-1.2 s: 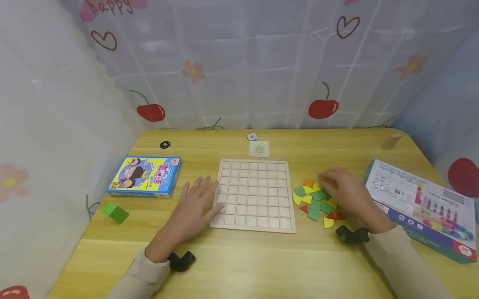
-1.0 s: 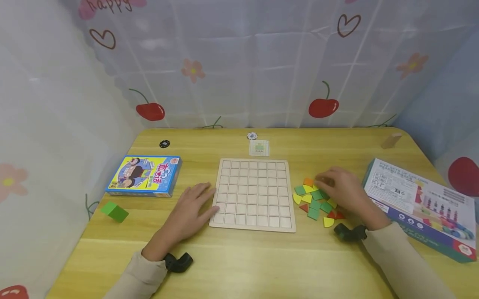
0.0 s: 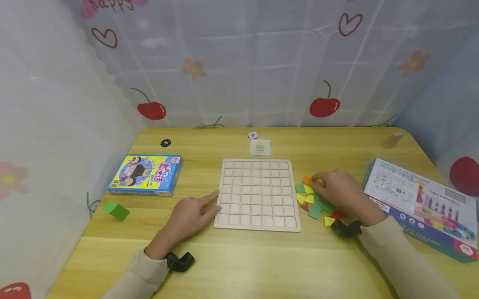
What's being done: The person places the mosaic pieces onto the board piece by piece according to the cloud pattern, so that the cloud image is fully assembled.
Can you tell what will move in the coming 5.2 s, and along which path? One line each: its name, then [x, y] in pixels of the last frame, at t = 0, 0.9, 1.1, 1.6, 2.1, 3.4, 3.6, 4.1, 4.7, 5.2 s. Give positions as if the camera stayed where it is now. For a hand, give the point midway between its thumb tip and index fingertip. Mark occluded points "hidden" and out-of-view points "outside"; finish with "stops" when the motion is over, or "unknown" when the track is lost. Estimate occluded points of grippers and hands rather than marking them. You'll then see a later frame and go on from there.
orange square tile: [307, 180] [264, 172] [259, 172] stops
yellow quarter-circle tile: hidden hidden hidden hidden hidden [310, 179] [309, 178] [294, 172] [265, 174] [265, 173]
right hand: [313, 184] [269, 175] [264, 176] [260, 171] [260, 170] [315, 180] [313, 179] [296, 176] [269, 172] [266, 175]

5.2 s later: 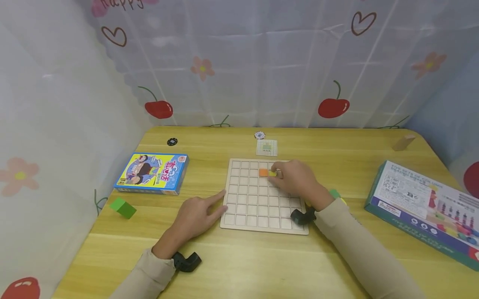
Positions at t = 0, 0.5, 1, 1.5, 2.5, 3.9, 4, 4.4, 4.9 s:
yellow quarter-circle tile: hidden hidden hidden hidden [315, 191] [283, 181] stops
right hand: [273, 176] [275, 173] [275, 174] [280, 170] [317, 192] [285, 182] [284, 182] [283, 183] [292, 181]

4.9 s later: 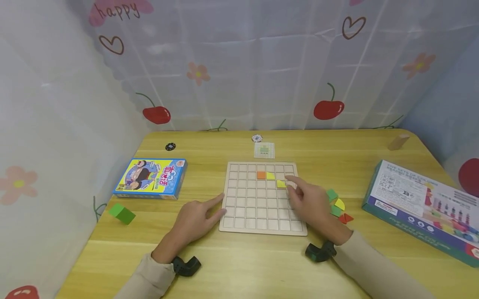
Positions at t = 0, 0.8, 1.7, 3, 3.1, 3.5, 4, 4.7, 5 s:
yellow quarter-circle tile: hidden [305, 200] [307, 202] [279, 195] [279, 195] stops
right hand: [289, 182] [309, 203] [311, 204] [282, 195] [281, 196] [283, 196] [286, 194] [324, 189] [326, 198]

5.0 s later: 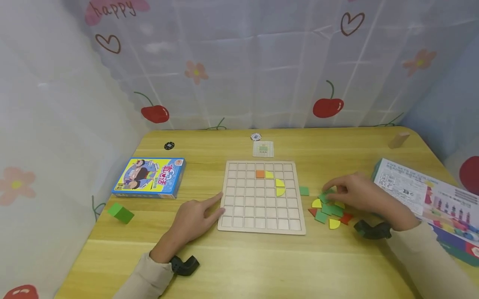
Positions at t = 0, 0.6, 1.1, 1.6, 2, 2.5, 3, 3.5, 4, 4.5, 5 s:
yellow quarter-circle tile: [317, 203] [314, 201] [304, 189] [260, 177] [250, 174] stops
yellow quarter-circle tile: [340, 202] [340, 202] [340, 202] [340, 202] [340, 202] [340, 202] [340, 202] [339, 201] [338, 198] [338, 199] [329, 193]
right hand: [325, 197] [317, 204] [308, 192] [265, 179] [255, 175] [257, 166] [314, 178] [343, 201] [337, 201] [342, 202] [331, 196]

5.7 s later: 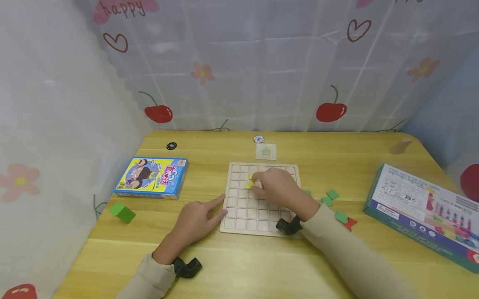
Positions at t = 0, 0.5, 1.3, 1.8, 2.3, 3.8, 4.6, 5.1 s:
yellow quarter-circle tile: [337, 227] [337, 227] hidden hidden [337, 226] [285, 217] [243, 192] [243, 191]
right hand: [255, 186] [246, 184] [285, 190] [330, 222] [336, 229] [287, 221] [245, 194] [245, 192]

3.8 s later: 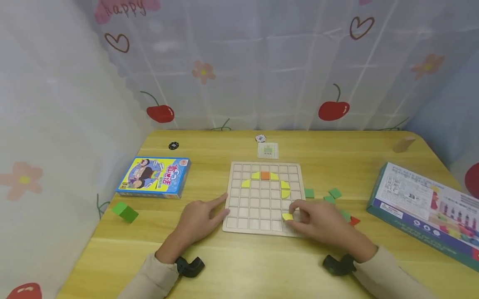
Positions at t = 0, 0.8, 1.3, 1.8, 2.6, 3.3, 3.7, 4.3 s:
yellow quarter-circle tile: [287, 217] [245, 191] stops
green square tile: [309, 194] [309, 194] [309, 194] [309, 194] [309, 194] [311, 194] [312, 191] [270, 185]
right hand: [289, 221] [247, 193] [247, 191] [253, 188] [323, 195] [316, 195] [316, 192] [274, 186]

